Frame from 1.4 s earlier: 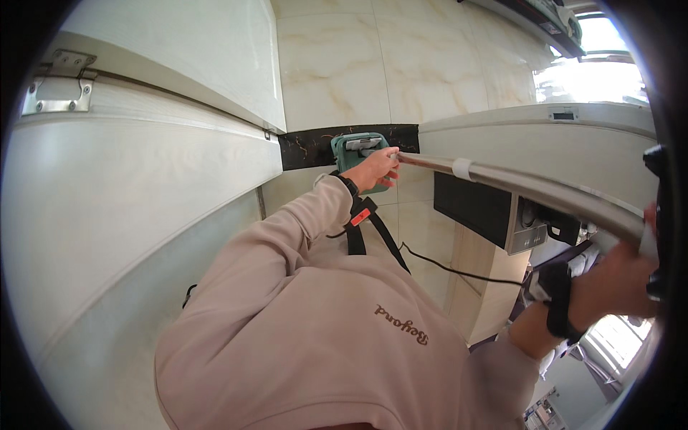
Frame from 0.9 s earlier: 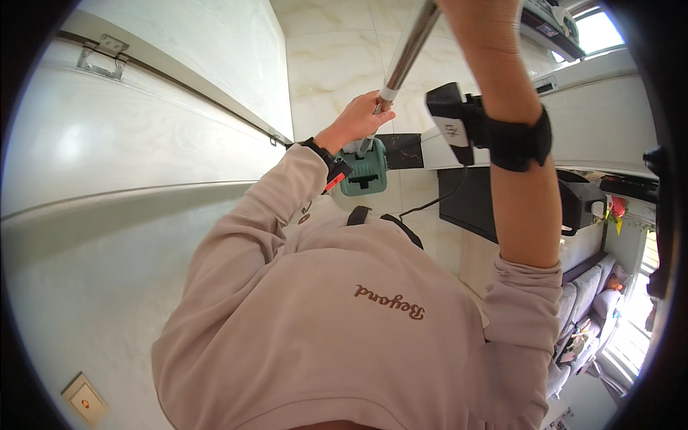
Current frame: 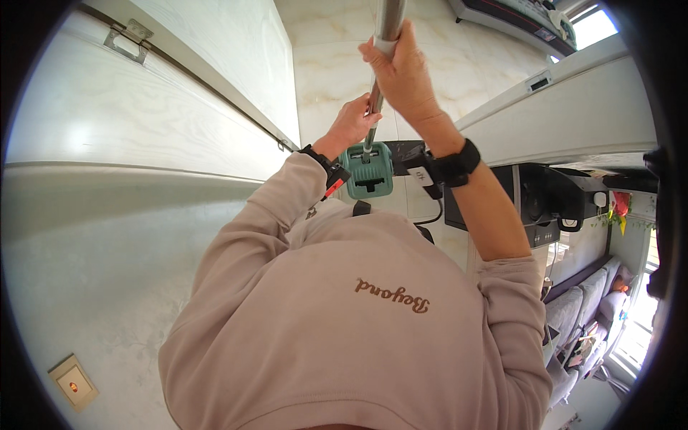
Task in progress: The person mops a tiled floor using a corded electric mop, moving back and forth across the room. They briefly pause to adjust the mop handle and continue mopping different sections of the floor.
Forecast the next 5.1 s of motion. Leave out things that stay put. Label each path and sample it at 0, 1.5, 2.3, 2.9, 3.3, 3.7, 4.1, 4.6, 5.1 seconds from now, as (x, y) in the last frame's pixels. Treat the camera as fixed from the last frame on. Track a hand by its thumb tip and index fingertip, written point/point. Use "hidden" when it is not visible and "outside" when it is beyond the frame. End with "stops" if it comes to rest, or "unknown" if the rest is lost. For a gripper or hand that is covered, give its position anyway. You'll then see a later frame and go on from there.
flat mop with steel handle: (376, 95) (459, 8) (414, 77) (413, 81) (401, 102) (413, 79) (394, 108) (394, 101) (411, 83)
left hand: (384, 113)/(376, 106) (439, 38)/(443, 28) (400, 97)/(406, 88) (451, 18)/outside (436, 51)/(438, 26) (406, 98)/(409, 76) (426, 62)/(431, 30) (436, 37)/(442, 10) (401, 97)/(409, 83)
right hand: (361, 39)/(384, 25) (440, 28)/(446, 11) (399, 90)/(405, 85) outside (427, 27)/(434, 22) (398, 86)/(403, 76) (415, 38)/(425, 36) (422, 13)/(434, 12) (394, 86)/(404, 83)

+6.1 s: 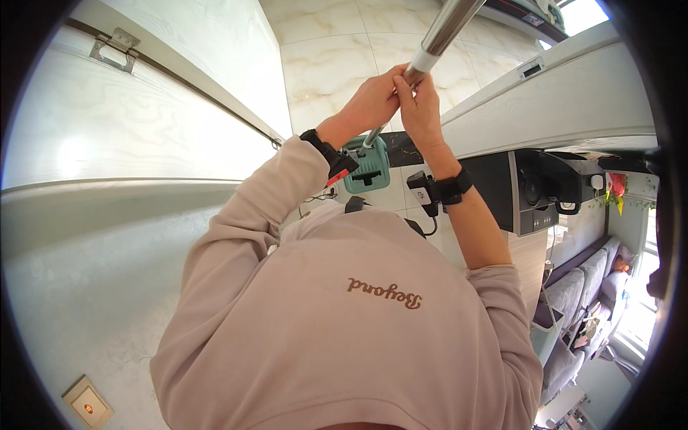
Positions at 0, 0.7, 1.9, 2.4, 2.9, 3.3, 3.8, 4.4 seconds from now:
flat mop with steel handle: (414, 77) (411, 81) (405, 102) (414, 97) (424, 84) (417, 77) stops
left hand: (403, 88)/(413, 71) outside (396, 125)/(396, 112) (394, 129)/(395, 119) (396, 123)/(396, 114) (396, 110)/(400, 101) stops

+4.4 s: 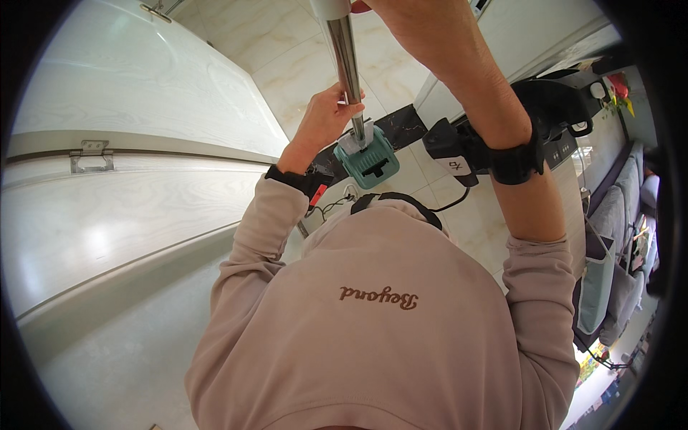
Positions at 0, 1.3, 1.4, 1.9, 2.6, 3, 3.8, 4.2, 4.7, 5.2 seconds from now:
flat mop with steel handle: (347, 67) (378, 84) (382, 88) (290, 5) (296, 28) (305, 54) (321, 94) (319, 98) (321, 101) (321, 105)
left hand: (361, 105)/(359, 94) (377, 120)/(378, 108) (381, 123)/(382, 111) (376, 134)/(379, 119) (372, 145)/(370, 134) (371, 145)/(370, 135) (364, 148)/(364, 140) (361, 147)/(363, 140) (356, 148)/(357, 139) (357, 151)/(360, 143)
right hand: outside outside (386, 0)/outside (354, 53)/(362, 24) (343, 107)/(364, 76) (345, 118)/(361, 95) (353, 139)/(358, 127) stops

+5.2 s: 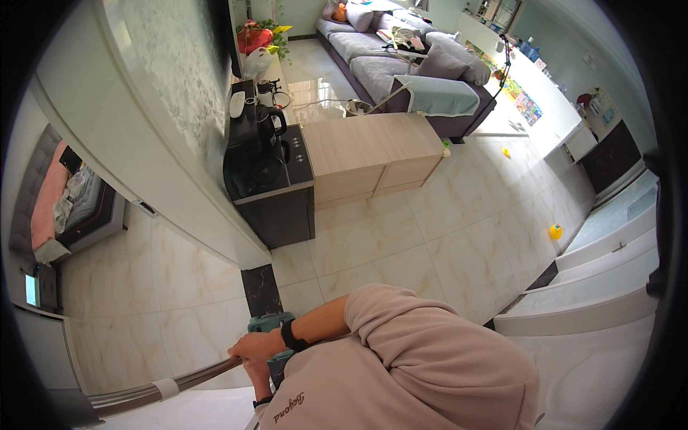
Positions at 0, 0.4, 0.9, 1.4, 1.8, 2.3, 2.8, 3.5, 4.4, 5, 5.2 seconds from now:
flat mop with steel handle: (213, 371) (216, 371) (219, 370) (223, 370) (229, 372) (200, 342) (215, 335) (239, 319) (207, 339) (180, 355) (174, 343)
left hand: (261, 352)/(255, 347) (260, 352)/(255, 346) (261, 352)/(257, 348) (263, 351)/(259, 347) (268, 352)/(262, 347) (258, 343)/(253, 342) (259, 337)/(247, 331) (272, 331)/(255, 330) (221, 385)/(223, 388) (204, 395)/(208, 395) (196, 389)/(199, 390)
right hand: (248, 363)/(238, 357) (249, 363)/(240, 357) (252, 363)/(243, 357) (255, 362)/(247, 356) (257, 361)/(249, 355) (230, 359)/(223, 349) (146, 352)/(141, 341) (186, 201)/(161, 195) (196, 151)/(218, 139) (108, 177)/(143, 198) (122, 131)/(145, 167)

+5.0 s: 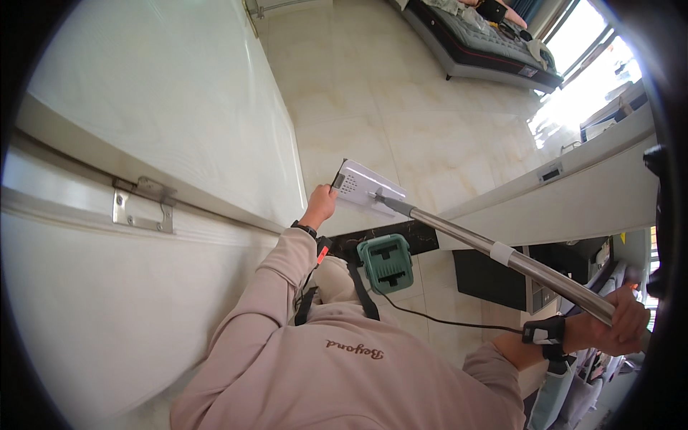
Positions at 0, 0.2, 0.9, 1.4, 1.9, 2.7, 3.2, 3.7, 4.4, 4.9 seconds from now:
flat mop with steel handle: (468, 236) (472, 225) (441, 86) (388, 25) outside outside outside outside stops
left hand: (335, 191)/(332, 193) (338, 178)/(334, 180) (357, 108)/(353, 115) (374, 50)/(374, 61) (348, 4)/(354, 13) outside/(313, 1) (297, 8)/(298, 9) (294, 7)/(293, 8) stops

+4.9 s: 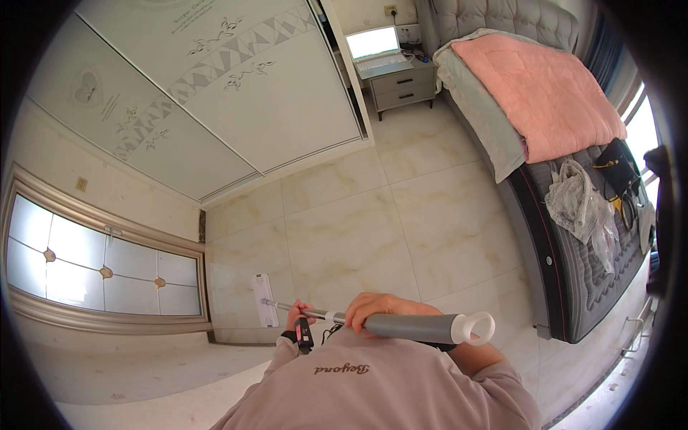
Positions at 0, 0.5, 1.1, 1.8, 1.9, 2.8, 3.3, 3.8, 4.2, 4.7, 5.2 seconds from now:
left hand: (303, 300)/(298, 307) (303, 304)/(297, 307) (300, 300)/(299, 307) (304, 307)/(300, 311) (304, 307)/(300, 311) (303, 306)/(299, 310) (308, 311)/(306, 312) (308, 308)/(308, 311) (309, 309)/(308, 310) stops

